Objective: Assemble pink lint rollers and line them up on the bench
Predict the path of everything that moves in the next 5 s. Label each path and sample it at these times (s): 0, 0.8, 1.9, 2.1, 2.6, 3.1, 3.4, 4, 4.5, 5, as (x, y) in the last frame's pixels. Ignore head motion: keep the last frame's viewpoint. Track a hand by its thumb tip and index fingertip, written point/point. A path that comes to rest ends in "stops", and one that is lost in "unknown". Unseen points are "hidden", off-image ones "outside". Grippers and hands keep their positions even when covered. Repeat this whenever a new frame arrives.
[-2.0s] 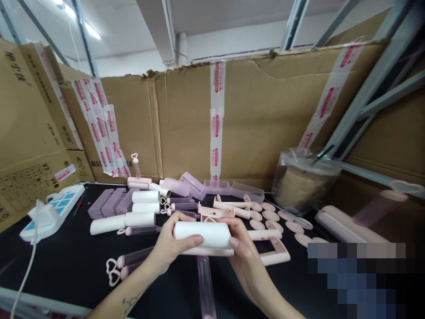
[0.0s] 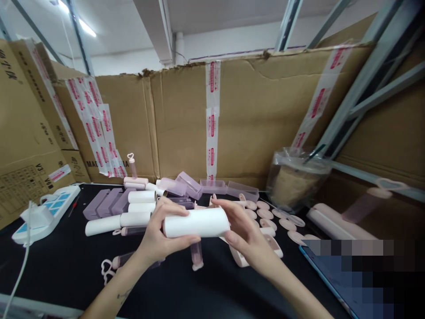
white adhesive roll: (196, 223) (194, 255) (194, 263) (194, 261) (190, 237) (183, 243) (185, 251) (185, 261) (186, 264) (183, 264)
pink roller frame with heart handle: (197, 241) (210, 239) (210, 256) (210, 255) (211, 236) (197, 252) (199, 258) (200, 273) (202, 278) (194, 287)
left hand: (194, 237)/(185, 212) (202, 275)/(204, 242) (199, 277)/(196, 251) (200, 275)/(195, 248) (202, 251)/(195, 230) (190, 225)/(186, 214) (194, 231)/(189, 222) (198, 251)/(194, 233) (203, 255)/(194, 235) (208, 276)/(199, 245)
right hand: (222, 229)/(213, 202) (208, 274)/(200, 229) (201, 289)/(215, 265) (199, 283)/(215, 265) (207, 241)/(200, 219) (203, 227)/(198, 209) (200, 229)/(193, 219) (201, 234)/(190, 225) (201, 235)/(191, 230) (210, 248)/(198, 242)

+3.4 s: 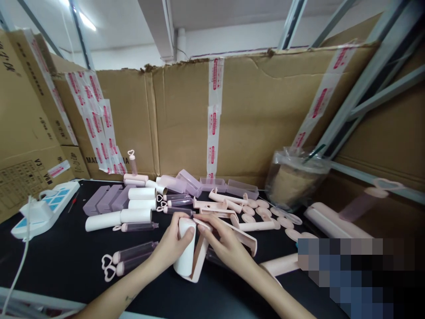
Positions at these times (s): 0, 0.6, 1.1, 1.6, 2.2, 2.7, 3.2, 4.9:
white adhesive roll: (185, 247) (185, 257) (187, 259) (184, 260) (182, 271) (180, 265) (182, 259) (196, 209)
pink roller frame with heart handle: (200, 254) (200, 268) (202, 273) (194, 282) (193, 292) (189, 282) (187, 280) (192, 226)
left hand: (194, 228)/(189, 219) (199, 247)/(194, 230) (203, 252)/(194, 232) (208, 271)/(199, 241) (207, 289)/(199, 251) (203, 274)/(196, 246) (202, 270)/(196, 237) (186, 216)/(189, 217)
right hand: (201, 226)/(194, 217) (202, 231)/(191, 222) (202, 232)/(192, 226) (210, 245)/(198, 239) (209, 253)/(198, 253) (202, 245)/(191, 232) (199, 245)/(188, 230) unknown

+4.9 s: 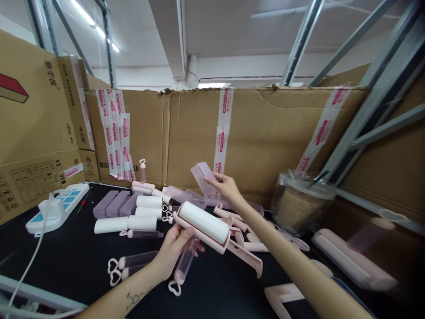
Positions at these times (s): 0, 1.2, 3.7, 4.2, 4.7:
white adhesive roll: (204, 222) (207, 231) hidden hidden hidden
pink roller frame with heart handle: (199, 237) (200, 244) (121, 184) stops
translucent purple roller cover: hidden (208, 228) (121, 190) stops
pink roller frame: (287, 293) (287, 293) (287, 293) (283, 301) (242, 280)
left hand: (194, 227)/(195, 229) (197, 233)/(191, 226) (153, 254)/(151, 282) (199, 265)/(198, 276) (196, 227)/(197, 223)

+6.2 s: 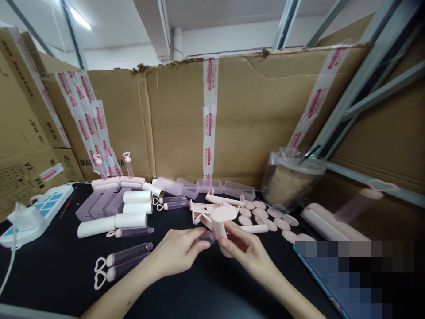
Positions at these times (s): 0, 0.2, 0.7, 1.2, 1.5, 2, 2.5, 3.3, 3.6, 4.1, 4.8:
pink roller frame: (221, 226) (217, 231) (220, 237) (164, 208) (168, 215) (187, 252) (172, 223) (175, 219) (183, 238) (186, 237) (204, 251)
purple handle with heart loop: (203, 237) (202, 245) (194, 248) (167, 243) (170, 251) (178, 271) (179, 254) (180, 252) (179, 253) (177, 254) (174, 255)
white adhesive roll: (158, 185) (158, 185) (158, 185) (158, 185) (158, 185) (158, 185) (147, 186) (199, 242) (203, 233) (205, 234) (245, 205)
left hand: (206, 242)/(210, 238) (208, 242)/(212, 251) (215, 249)/(214, 245) (164, 211)/(174, 219) (169, 219)/(173, 231) (186, 253)/(195, 252) (186, 235)/(187, 232) (201, 228)/(194, 230) (209, 247)/(202, 218) (211, 249)/(200, 222) (199, 254)/(191, 241)
right hand: (220, 237)/(211, 220) (216, 245)/(207, 234) (213, 236)/(204, 217) (232, 206)/(227, 207) (237, 208)/(234, 203) unknown

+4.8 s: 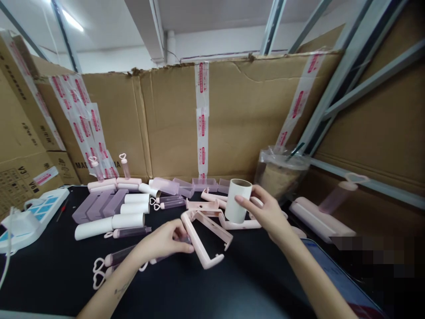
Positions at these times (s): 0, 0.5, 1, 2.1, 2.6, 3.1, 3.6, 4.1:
pink roller frame: (199, 243) (202, 252) stops
purple handle with heart loop: (171, 251) (181, 253) hidden hidden (174, 257) stops
white adhesive roll: (238, 200) (218, 215) (196, 233) (195, 240) (186, 221) (179, 215) (178, 211) (186, 215)
round pink end cap: hidden hidden (221, 223) (200, 216) (172, 203) (163, 208) (162, 211) (168, 215)
round pink end cap: hidden hidden hidden hidden hidden (236, 196) (220, 201) (208, 213)
left hand: (195, 248)/(187, 236) (199, 269)/(190, 243) (206, 242)/(196, 216) (206, 246)/(198, 224) (183, 211)/(176, 200) (175, 204)/(171, 198) (175, 202)/(174, 200) (181, 208)/(179, 205)
right hand: (234, 196)/(238, 195) (217, 208)/(215, 198) (218, 216)/(209, 209) (206, 228)/(197, 218) (234, 197)/(234, 200) (233, 206)/(233, 197) (220, 201)/(223, 201) (211, 221)/(213, 208)

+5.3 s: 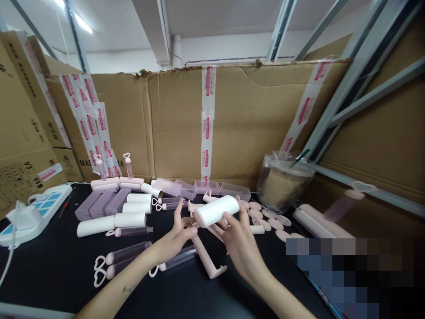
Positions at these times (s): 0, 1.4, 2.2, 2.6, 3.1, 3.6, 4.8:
pink roller frame: (205, 255) (210, 235) (214, 247) (213, 249) (209, 245) (206, 234) (204, 237)
purple handle with heart loop: (177, 259) (198, 271) (203, 282) (200, 284) (196, 280) (202, 273) (203, 276)
white adhesive roll: (217, 211) (214, 217) (220, 227) (218, 229) (212, 228) (205, 222) (203, 226)
round pink end cap: (199, 218) (194, 205) (194, 220) (192, 224) hidden hidden hidden
round pink end cap: (237, 204) (236, 230) hidden hidden hidden hidden hidden
right hand: (228, 211)/(231, 197) (215, 223)/(218, 211) (226, 229)/(223, 219) (221, 230)/(223, 224) (215, 229)/(217, 222) (225, 215)/(210, 211) (223, 221)/(225, 221)

